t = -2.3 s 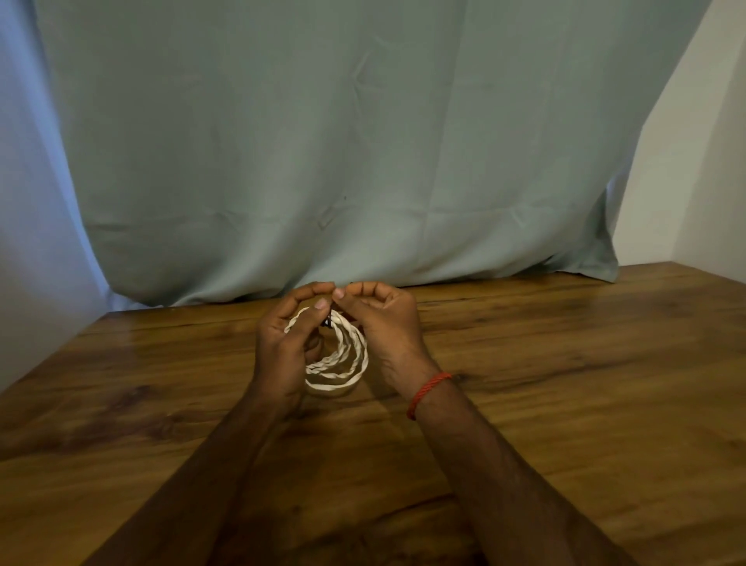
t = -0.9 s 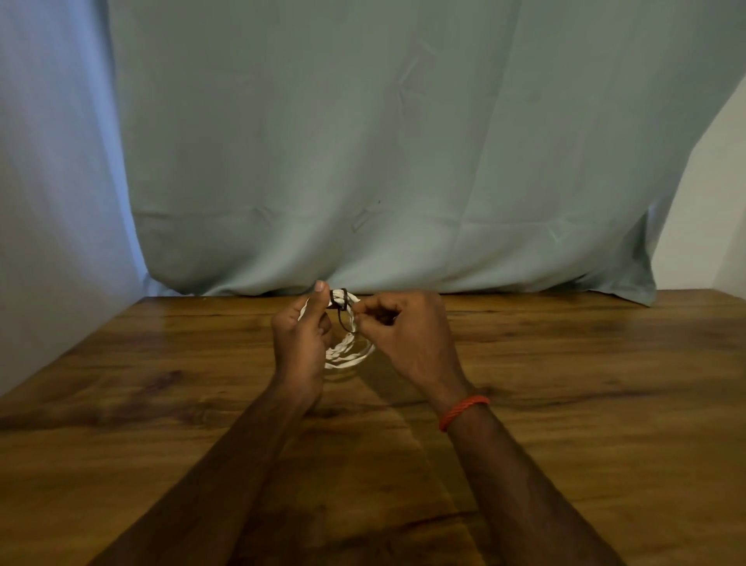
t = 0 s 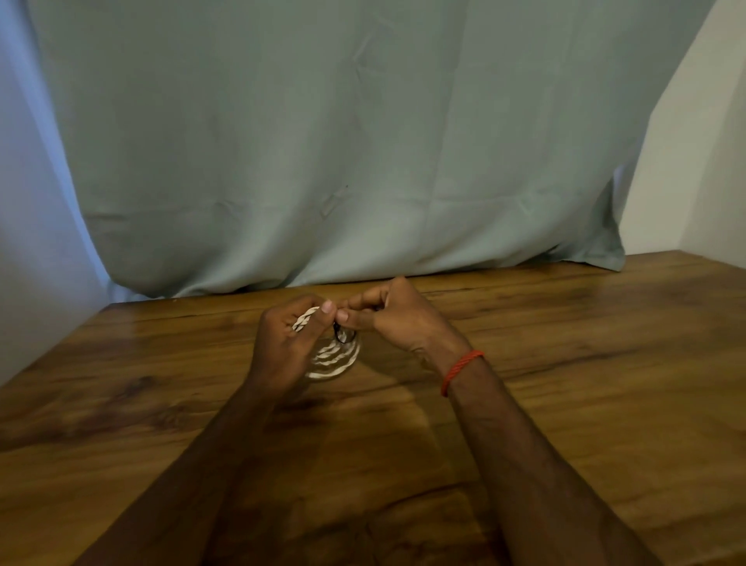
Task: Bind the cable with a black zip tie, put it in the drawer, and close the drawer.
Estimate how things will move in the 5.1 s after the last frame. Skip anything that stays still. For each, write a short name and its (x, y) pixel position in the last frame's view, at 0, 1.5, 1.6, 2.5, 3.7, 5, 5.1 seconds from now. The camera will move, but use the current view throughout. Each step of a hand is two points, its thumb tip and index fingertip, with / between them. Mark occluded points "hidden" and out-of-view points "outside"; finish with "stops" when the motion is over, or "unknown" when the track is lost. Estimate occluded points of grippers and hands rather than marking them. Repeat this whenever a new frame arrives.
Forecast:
coiled white cable: (328, 343) (361, 351) (346, 340) (314, 356) (328, 327) (327, 319) (328, 319)
black zip tie: (338, 329) hidden (343, 307) hidden (314, 292) (321, 285) (322, 285)
left hand: (333, 302)/(341, 319) (343, 302)/(358, 315) (330, 295)/(343, 308) (326, 301)/(334, 322) (306, 276)/(320, 302) (299, 277)/(323, 293) (301, 278)/(325, 296)

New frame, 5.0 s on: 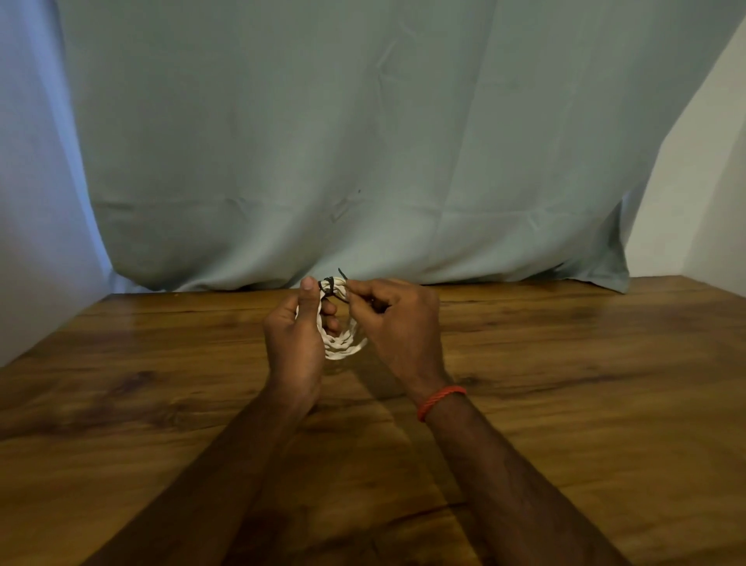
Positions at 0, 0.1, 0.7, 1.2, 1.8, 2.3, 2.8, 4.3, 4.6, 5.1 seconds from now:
coiled white cable: (336, 323) (336, 324) (336, 328) (336, 330) (335, 328) (337, 327) (338, 331) (348, 354) (363, 361) (384, 385)
black zip tie: (332, 288) (332, 289) (334, 294) (337, 294) (334, 292) (333, 292) (339, 297) (351, 326) (368, 328) (383, 340)
left hand: (309, 279)/(333, 297) (311, 280)/(335, 300) (313, 276)/(337, 305) (316, 273)/(334, 314) (312, 276)/(329, 313) (312, 275)/(330, 309) (318, 278)/(332, 305) (333, 281)/(335, 337) (350, 299)/(349, 343) (353, 313)/(355, 326)
right hand: (354, 292)/(350, 283) (355, 297)/(348, 288) (351, 307)/(348, 298) (354, 304)/(353, 302) (350, 289)/(348, 287) (347, 304)/(353, 294) (349, 303)/(353, 295) (344, 306)/(344, 304) (361, 294)/(364, 293) (382, 324)/(364, 319)

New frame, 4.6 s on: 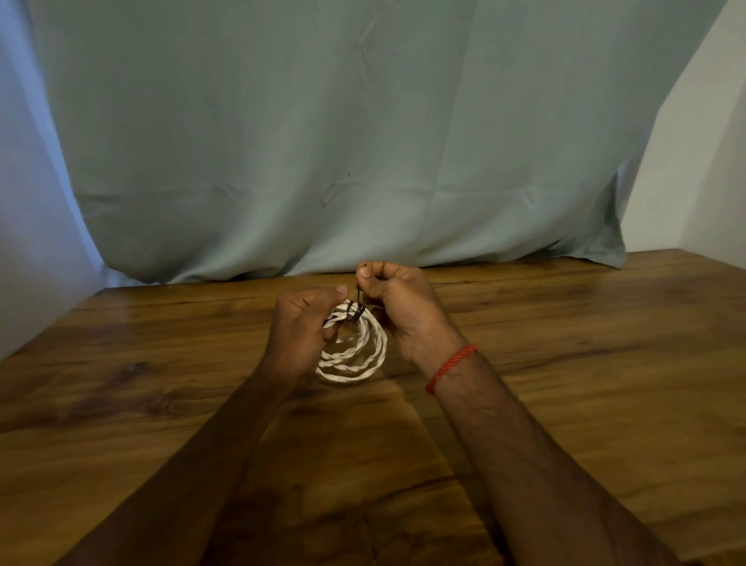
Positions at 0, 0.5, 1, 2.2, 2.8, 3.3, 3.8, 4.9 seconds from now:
coiled white cable: (351, 343) (372, 366) outside hidden hidden hidden hidden hidden
black zip tie: (357, 310) (369, 321) outside hidden hidden hidden hidden hidden
wooden drawer: hidden outside outside outside outside outside outside (726, 484)
left hand: (341, 283)/(339, 327) (342, 297)/(345, 309) (564, 318)/(565, 328) outside unknown
right hand: (352, 278)/(354, 277) (372, 307)/(354, 302) (626, 309)/(629, 328) outside unknown

